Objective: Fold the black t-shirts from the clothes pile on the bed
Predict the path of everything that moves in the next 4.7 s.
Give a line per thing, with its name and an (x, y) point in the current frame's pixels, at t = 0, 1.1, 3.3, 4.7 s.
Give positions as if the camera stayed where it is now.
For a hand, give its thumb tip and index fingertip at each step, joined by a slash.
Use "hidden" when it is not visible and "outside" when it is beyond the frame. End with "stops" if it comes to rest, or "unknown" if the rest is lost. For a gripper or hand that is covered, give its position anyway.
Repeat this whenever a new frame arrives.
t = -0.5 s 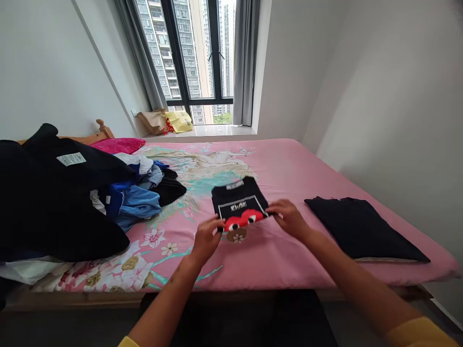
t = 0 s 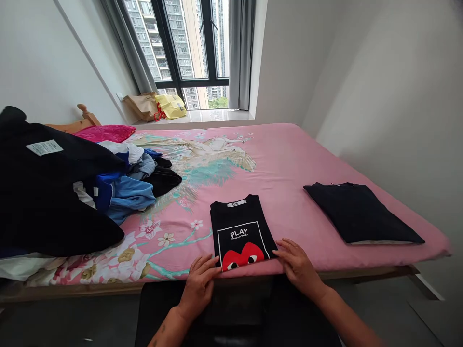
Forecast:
left hand: (208, 274)/(223, 269) (211, 215)/(210, 225) (216, 220)/(209, 230) (233, 244)/(239, 232)
right hand: (287, 257)/(274, 251) (261, 209)/(262, 215) (260, 212)/(269, 219) (258, 234)/(251, 228)

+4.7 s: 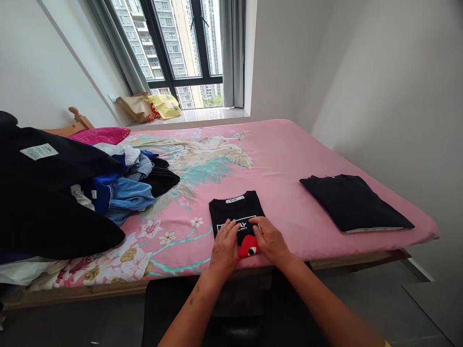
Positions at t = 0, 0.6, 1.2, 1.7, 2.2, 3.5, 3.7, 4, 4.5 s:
left hand: (233, 238)/(238, 227) (230, 221)/(219, 210) (207, 208)/(203, 203) (208, 210)/(207, 204) (211, 203)/(213, 203) (211, 202)/(208, 204) stops
right hand: (256, 228)/(250, 222) (242, 217)/(244, 205) (250, 203)/(255, 194) (257, 207)/(257, 198) (260, 206)/(260, 200) (251, 193)/(257, 200) stops

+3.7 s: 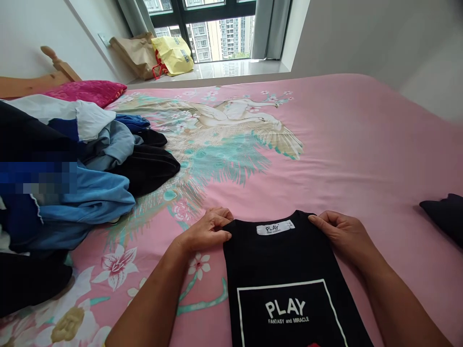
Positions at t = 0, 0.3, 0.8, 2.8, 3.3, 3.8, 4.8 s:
black PLAY t-shirt with red heart: (287, 307) (287, 306) (286, 306) (287, 302) (289, 280) (283, 282) (287, 308)
right hand: (311, 218)/(322, 232) (311, 219)/(321, 232) (312, 219)/(320, 232) (324, 221)/(345, 231) (327, 231)/(340, 236) (323, 224)/(337, 231) (323, 209)/(325, 213)

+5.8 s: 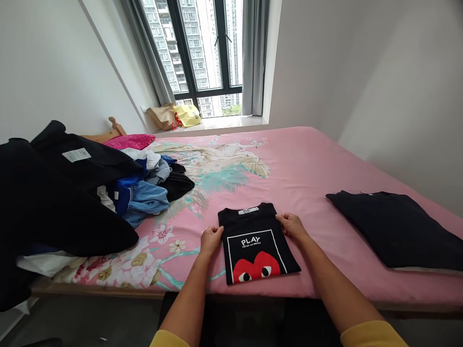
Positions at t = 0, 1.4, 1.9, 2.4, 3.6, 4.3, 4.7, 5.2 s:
left hand: (224, 226)/(221, 234) (240, 245)/(238, 227) (219, 216)/(222, 214) (215, 220)/(219, 217) (221, 221)/(224, 218) (244, 233)/(236, 218) (247, 238)/(237, 220) (243, 223)/(236, 211)
right hand: (275, 214)/(280, 221) (253, 241)/(256, 226) (253, 242)/(256, 228) (254, 241)/(256, 227) (258, 241)/(259, 231) (268, 228)/(266, 224) (271, 200)/(273, 205) (271, 205)/(272, 205)

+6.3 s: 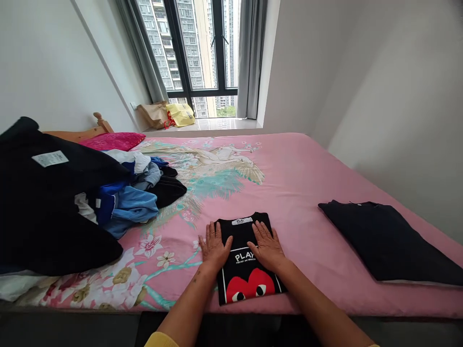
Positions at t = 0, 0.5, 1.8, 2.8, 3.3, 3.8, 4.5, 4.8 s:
left hand: (227, 236)/(217, 222) (209, 228)/(210, 222) (214, 232)/(208, 234) (210, 235)/(207, 233) (200, 231)/(204, 222) (209, 247)/(203, 233) (210, 253)/(209, 242) (247, 239)/(250, 231)
right hand: (248, 242)/(250, 226) (285, 267)/(284, 254) unknown

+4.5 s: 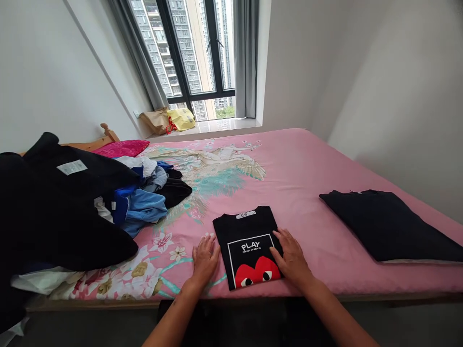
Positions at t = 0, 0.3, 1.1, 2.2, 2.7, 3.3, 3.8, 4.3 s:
left hand: (218, 245)/(216, 235) (251, 229)/(253, 222) (247, 225)/(243, 214) (249, 226)/(244, 212) (250, 225)/(243, 213) (232, 246)/(227, 231) (218, 228)/(212, 219) (221, 253)/(215, 242)
right hand: (273, 247)/(274, 232) (271, 233)/(266, 232) (272, 208)/(269, 209) (267, 207)/(273, 210) (256, 219)/(260, 208) (275, 242)/(276, 227) (269, 238)/(273, 224) (280, 237)/(283, 226)

